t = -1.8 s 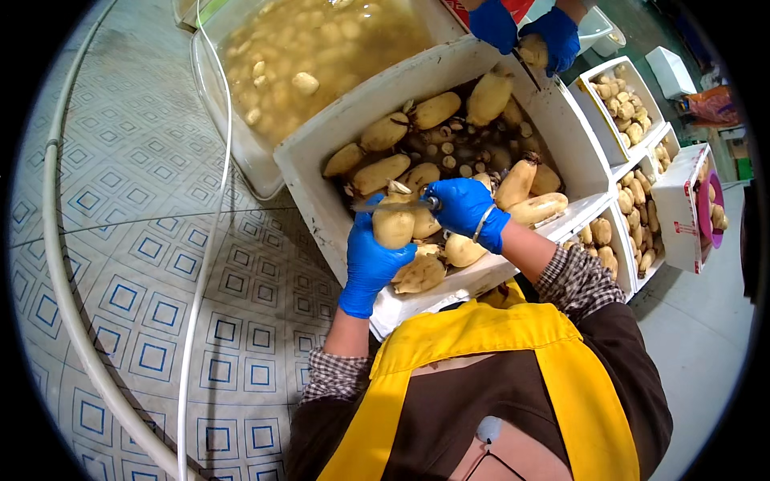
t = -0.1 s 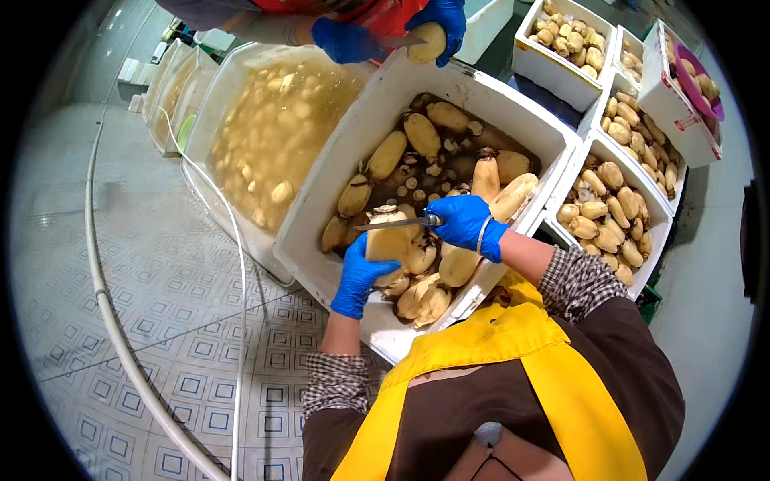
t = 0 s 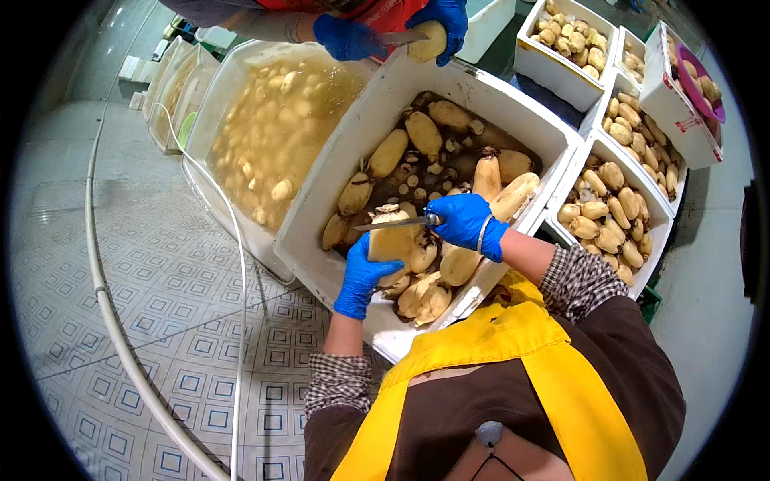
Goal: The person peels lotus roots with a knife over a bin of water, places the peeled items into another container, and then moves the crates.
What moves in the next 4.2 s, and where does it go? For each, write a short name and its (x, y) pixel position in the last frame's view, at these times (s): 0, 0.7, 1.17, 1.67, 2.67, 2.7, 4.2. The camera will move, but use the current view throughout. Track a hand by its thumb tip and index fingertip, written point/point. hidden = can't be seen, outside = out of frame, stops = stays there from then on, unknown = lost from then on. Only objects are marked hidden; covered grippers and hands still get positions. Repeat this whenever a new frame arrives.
knife: (407, 222) (415, 236) (381, 221) (456, 187) (406, 242) (407, 243) (477, 216)
plump lotus root: (390, 238) (395, 260) (402, 265) (386, 272) (400, 250) (401, 251) (269, 227)
left hand: (403, 261)/(390, 232) (407, 281)/(384, 252) (393, 271)/(381, 240) (396, 286)/(379, 256) (420, 270)/(395, 245) (421, 271)/(395, 246) (235, 215)/(240, 209)
right hand: (436, 222)/(436, 220) (446, 229)/(447, 226) (396, 248)/(409, 230) (454, 234)/(453, 234) (430, 235)/(426, 231) (429, 235)/(425, 230) (477, 232)/(479, 230)

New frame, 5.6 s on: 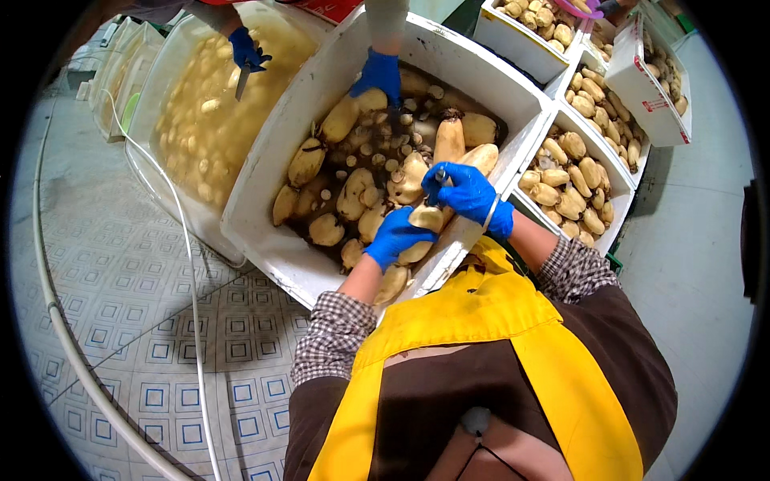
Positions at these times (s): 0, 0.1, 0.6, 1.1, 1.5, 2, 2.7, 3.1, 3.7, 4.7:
knife: (440, 178) (408, 185) (387, 190) (402, 192) (414, 168) (379, 166) (375, 169) (327, 230) (293, 255) (315, 252)
long lotus root segment: (476, 164) (456, 158) (384, 125) (391, 140) (400, 132) (400, 132) (400, 132) (400, 132) hidden hidden
oval lotus root segment: (423, 225) (404, 223) (369, 220) (381, 215) (378, 193) (402, 214) (340, 173) (269, 201) (288, 219) (334, 173)
tapered lotus root segment: (391, 283) (379, 278) (361, 282) (373, 282) (372, 265) (353, 275) (365, 243) (283, 272) (286, 286) (309, 263)
left hand: (433, 233)/(421, 217) (417, 225)/(411, 211) (383, 221)/(364, 194) (398, 221)/(370, 204) (404, 212)/(364, 181) (417, 233)/(385, 201) (362, 231)/(358, 214) (310, 276)/(264, 261) (303, 290)/(277, 282) (340, 279)/(308, 247)
right hand: (430, 190)/(427, 187) (429, 201)/(427, 197) (414, 194)/(418, 191) (427, 194)/(430, 193) (419, 184)/(425, 184) (401, 193)/(403, 180) (367, 210)/(364, 206) (351, 247)/(347, 230) (315, 268)/(323, 252) (341, 231)/(332, 229)

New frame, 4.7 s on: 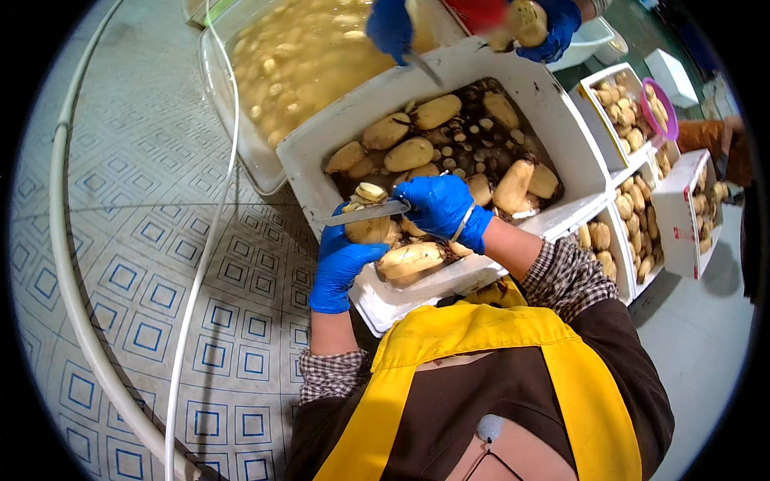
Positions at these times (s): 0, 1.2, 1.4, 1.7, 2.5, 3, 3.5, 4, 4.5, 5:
knife: (371, 213) (440, 164) (432, 157) (421, 164) (455, 180) (464, 188) (468, 202) (464, 173) (491, 200) (514, 211)
tapered lotus root segment: (367, 219) (412, 209) (416, 207) (403, 210) (371, 198) (351, 176) (253, 92) hidden hidden hidden
left hand: (388, 248)/(369, 204) (421, 229)/(399, 185) (430, 222)/(404, 170) (409, 210)/(401, 190) (341, 196)/(370, 179) (305, 170)/(343, 157) (237, 102)/(264, 86) (422, 167)/(415, 144) (426, 154)/(429, 144) (420, 169)/(422, 130)
right hand: (405, 206)/(398, 200) (435, 194)/(436, 185) (429, 183)/(416, 191) (418, 202)/(407, 180) (458, 208)/(461, 212) (466, 212)/(470, 213) (468, 215)/(469, 215) (474, 195)/(475, 186) (503, 214)/(499, 208) (505, 210)/(505, 204)

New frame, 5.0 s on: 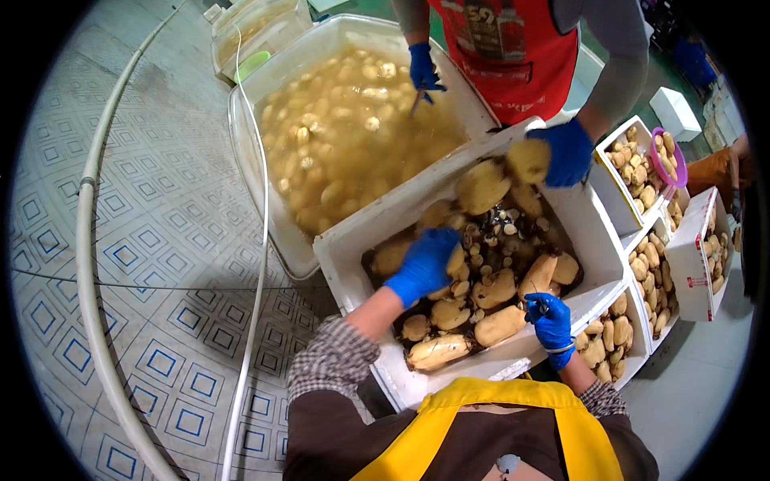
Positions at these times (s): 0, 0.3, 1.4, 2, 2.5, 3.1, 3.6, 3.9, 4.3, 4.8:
knife: (538, 305) (534, 298) (517, 271) (394, 342) (378, 332) (364, 323) (422, 281) (464, 258) (433, 311) (425, 313)
oval lotus root segment: (448, 255) (317, 179) hidden hidden hidden hidden hidden hidden hidden hidden
stout lotus root segment: (401, 292) (401, 292) (388, 277) (346, 326) (352, 325) (346, 333) (420, 323) (429, 300) (424, 305) (422, 308)
oblong lotus root segment: (445, 278) (445, 278) (429, 263) (359, 279) (367, 275) (401, 275) stops
left hand: (451, 269)/(453, 232) (321, 195)/(309, 176) (382, 293)/(381, 265) (360, 339)/(338, 318) (367, 340)/(339, 323) (365, 342)/(348, 330) (425, 338)/(405, 296) (425, 320)/(403, 288) (446, 323)/(414, 284) (445, 327)/(414, 289)
right hand: (529, 304)/(529, 299) (529, 307)/(529, 299) (519, 298)/(523, 285) (412, 361)/(411, 349) (406, 358)/(406, 352) (384, 347)/(389, 339) (414, 334)/(420, 303) (438, 315)/(446, 279) (467, 315)/(462, 303) (467, 301)/(463, 292)

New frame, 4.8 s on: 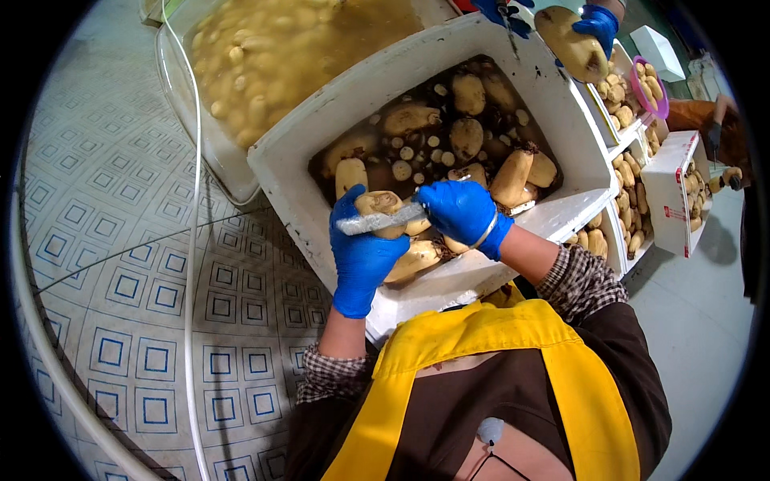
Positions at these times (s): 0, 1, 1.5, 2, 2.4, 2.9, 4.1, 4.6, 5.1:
knife: (385, 219) (390, 217) (479, 202) (453, 223) (453, 200) (445, 182) (435, 165) (442, 168) (446, 152)
stout lotus root segment: (380, 213) (381, 209) (250, 142) hidden hidden hidden hidden hidden hidden
oblong lotus root segment: (351, 177) (351, 177) (351, 177) (351, 177) (351, 175) (427, 186) (436, 219) (386, 202) (435, 216)
left hand: (410, 235)/(369, 191) (408, 232)/(362, 182) (288, 144)/(229, 123) (219, 113)/(217, 108) (368, 182)/(341, 168) (431, 204)/(417, 162) (426, 226)/(420, 190) (393, 212)/(374, 177) (430, 216)/(425, 190)
right hand: (433, 202)/(428, 193) (439, 210)/(433, 201) (469, 210)/(477, 206) (474, 238)/(478, 232) (470, 224)/(474, 216) (470, 203)/(473, 192) (428, 197)/(422, 198) (439, 206)/(452, 199) (445, 191)/(434, 164)

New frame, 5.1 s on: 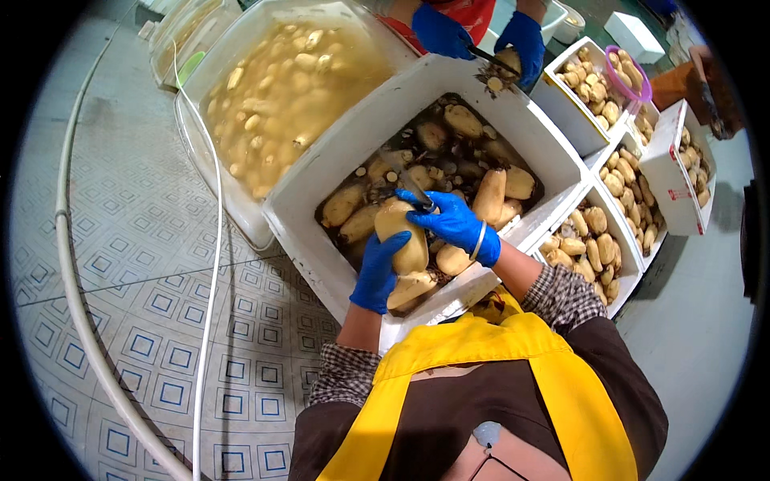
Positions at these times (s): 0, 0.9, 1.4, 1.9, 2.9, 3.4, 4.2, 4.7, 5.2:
knife: (409, 183) (415, 211) (427, 220) (458, 240) (462, 214) (373, 265) (327, 269) stops
oblong lotus root segment: (401, 236) (392, 227) (239, 196) hidden hidden hidden hidden hidden hidden
jointed lotus root: (377, 268) (377, 268) (377, 268) (377, 268) (358, 220) (315, 274) (318, 282) (309, 279) (298, 281)
left hand: (403, 238)/(401, 219) (406, 241)/(380, 218) (244, 191)/(241, 186) (238, 191)/(232, 182) (363, 238)/(353, 207) (334, 291)/(302, 269) (335, 298)/(303, 285) (333, 297)/(293, 282) (324, 292)/(286, 278)
right hand: (412, 216)/(402, 195) (431, 219)/(430, 218) (446, 242)/(453, 241) (453, 248)/(455, 245) (460, 232)/(459, 214) (374, 273)/(372, 273) (339, 276)/(361, 286) (341, 278)/(358, 283) (339, 274)/(355, 295)

